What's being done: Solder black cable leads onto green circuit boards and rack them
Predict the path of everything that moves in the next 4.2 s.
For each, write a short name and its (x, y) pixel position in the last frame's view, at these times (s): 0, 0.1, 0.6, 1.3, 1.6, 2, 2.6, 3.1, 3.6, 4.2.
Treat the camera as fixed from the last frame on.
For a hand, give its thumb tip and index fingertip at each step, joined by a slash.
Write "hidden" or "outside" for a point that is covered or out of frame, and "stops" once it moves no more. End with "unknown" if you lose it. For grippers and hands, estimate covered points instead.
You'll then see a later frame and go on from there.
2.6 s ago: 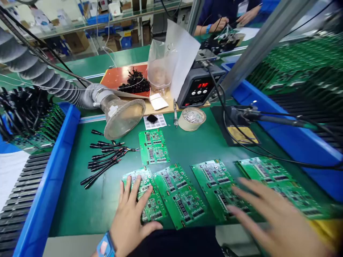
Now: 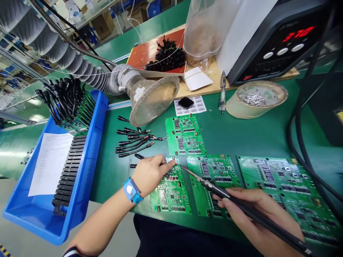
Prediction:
green circuit board: (171, 190) (171, 190) (171, 190) (171, 190) (171, 190) (171, 190) (171, 190) (171, 190) (176, 190) (181, 188)
soldering iron: (244, 207) (244, 207) (243, 208) (244, 209) (244, 209) (249, 212) (243, 211) (247, 209) (241, 208) (241, 208)

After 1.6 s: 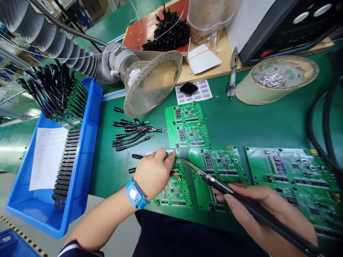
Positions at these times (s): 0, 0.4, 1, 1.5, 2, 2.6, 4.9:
green circuit board: (175, 187) (175, 187) (175, 187) (175, 187) (176, 186) (170, 169) (170, 169)
right hand: (225, 198)/(228, 190) (231, 199)/(235, 193) (223, 196)/(227, 190) (231, 193)/(234, 189) (223, 193)/(227, 186) (225, 193)/(229, 187) unknown

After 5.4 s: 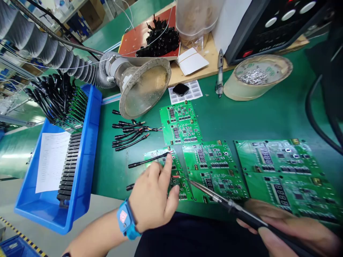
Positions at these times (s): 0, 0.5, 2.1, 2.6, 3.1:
black cable lead: (132, 186) (155, 188) stops
left hand: (173, 181)/(173, 156) (179, 185)/(178, 177) (178, 183)/(178, 176) stops

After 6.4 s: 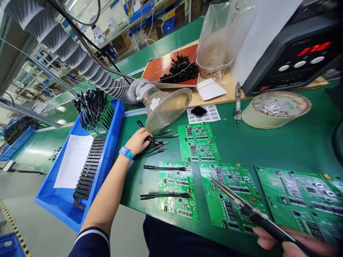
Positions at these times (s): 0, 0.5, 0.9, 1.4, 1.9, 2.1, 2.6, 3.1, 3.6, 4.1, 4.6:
soldering iron: hidden hidden hidden (248, 199) (232, 208) (247, 208) (263, 240) (258, 238) (258, 237) (257, 237) (261, 230)
black cable lead: (155, 136) (111, 154) (138, 162) (186, 182) (173, 191) (187, 181) (154, 173) stops
black cable lead: hidden (109, 157) (143, 172) (182, 184) (167, 195) (181, 185) hidden hidden hidden hidden hidden
left hand: (148, 139)/(154, 137) (109, 151)/(99, 141) (143, 159)/(144, 148) (210, 189)/(205, 177) (197, 186)/(204, 179) (198, 179)/(197, 170) (181, 182)/(185, 176) stops

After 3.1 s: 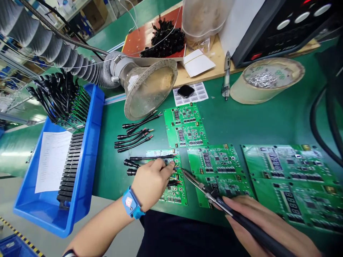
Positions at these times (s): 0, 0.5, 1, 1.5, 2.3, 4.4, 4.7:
soldering iron: (241, 219) (241, 218) (240, 217) (243, 211) (242, 207) stops
right hand: (233, 210)/(221, 198) (233, 217)/(226, 199) (236, 220)/(228, 200) (236, 208)/(233, 193) (230, 206)/(237, 207) (230, 202)/(231, 211) (227, 203)/(232, 216)

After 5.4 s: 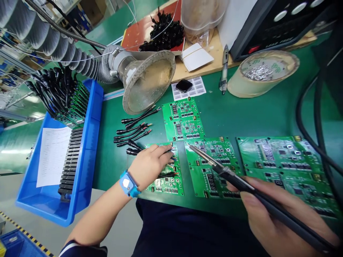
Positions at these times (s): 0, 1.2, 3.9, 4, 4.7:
soldering iron: hidden (212, 186) (232, 212) stops
black cable lead: (137, 153) (147, 180) (144, 184) stops
left hand: (169, 159)/(171, 153) (185, 176)/(188, 164) (164, 180)/(166, 174) stops

